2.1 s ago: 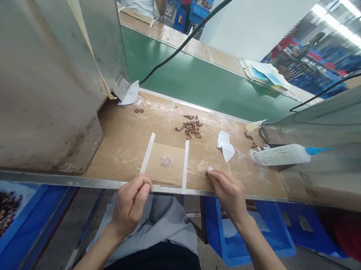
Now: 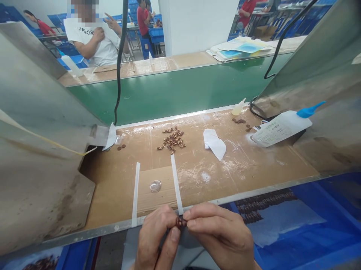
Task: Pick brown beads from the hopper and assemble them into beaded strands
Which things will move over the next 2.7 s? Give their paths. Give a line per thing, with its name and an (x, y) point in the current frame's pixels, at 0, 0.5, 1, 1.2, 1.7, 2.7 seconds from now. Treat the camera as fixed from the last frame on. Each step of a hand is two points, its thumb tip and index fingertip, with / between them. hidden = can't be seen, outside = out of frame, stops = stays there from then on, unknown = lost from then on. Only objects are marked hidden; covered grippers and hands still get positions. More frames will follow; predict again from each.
small brown bead piece: (180, 222) (177, 238) (180, 215) (177, 218) (171, 218) hidden
left hand: (171, 225)/(181, 233) (170, 236)/(177, 246) (167, 219)/(168, 227) (172, 215)/(171, 220) (171, 211)/(173, 220) (195, 217)/(193, 220)
right hand: (192, 227)/(187, 229) (188, 249)/(187, 246) (187, 213)/(184, 219) (180, 213)/(177, 220) (170, 219)/(169, 224) (264, 208)/(270, 208)

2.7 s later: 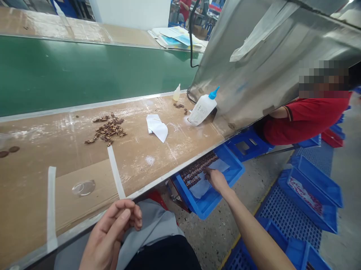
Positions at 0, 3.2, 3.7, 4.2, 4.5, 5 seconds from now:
small brown bead piece: hidden hidden hidden hidden outside (49, 266)

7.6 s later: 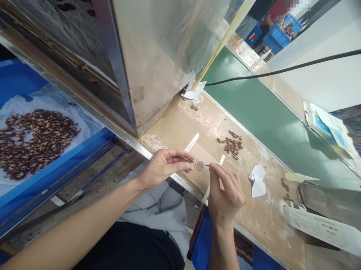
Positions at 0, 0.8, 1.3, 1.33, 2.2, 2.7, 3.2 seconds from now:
small brown bead piece: (193, 163) (193, 169) (208, 181) (209, 181) (207, 179) (206, 179) (210, 183)
left hand: (194, 166)/(194, 160) (193, 168)/(194, 165) (206, 179)/(200, 176) (206, 178)/(200, 176) (205, 176)/(198, 175) (208, 178)/(200, 176) (214, 181)/(202, 176)
right hand: (212, 168)/(209, 165) (221, 171)/(219, 168) (221, 183)/(220, 180) (220, 183)/(219, 180) (216, 181)/(213, 179) (214, 183)/(213, 181) (212, 187)/(216, 186)

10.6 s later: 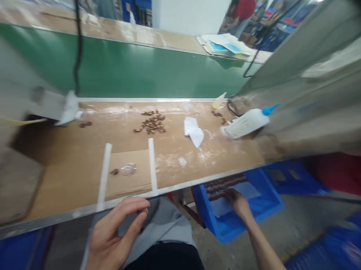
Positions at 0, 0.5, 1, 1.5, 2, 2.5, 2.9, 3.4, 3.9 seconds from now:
small brown bead piece with round base: (115, 172) (115, 174) (108, 186) (119, 212) (119, 216) (121, 219) (125, 210) (131, 217) (129, 218)
left hand: (141, 211)/(144, 206) (107, 177)/(109, 174) (102, 190)/(104, 187) (106, 223)/(107, 222) (101, 233)/(112, 230) (103, 230)/(112, 229) (118, 214)/(120, 214) (131, 225)/(126, 210) (125, 219)/(126, 216)

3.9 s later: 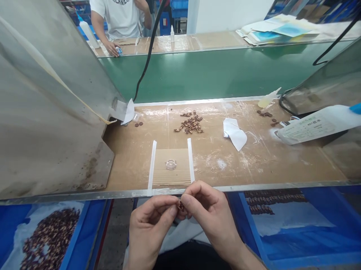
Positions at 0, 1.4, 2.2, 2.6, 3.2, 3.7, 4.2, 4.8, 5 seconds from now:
left hand: (176, 205)/(178, 202) (173, 199)/(175, 208) (175, 199)/(177, 208) (174, 205)/(175, 209) (178, 206)/(172, 202) (176, 208)/(168, 203) (176, 208)/(167, 203) (179, 212)/(171, 206) (178, 212)/(171, 206)
right hand: (179, 194)/(185, 209) (175, 195)/(182, 207) (177, 197)/(183, 208) (177, 201)/(180, 208) (180, 201)/(178, 201) (179, 201)/(176, 203) (178, 201)/(176, 203) (175, 203)/(177, 205) (175, 203)/(179, 208)

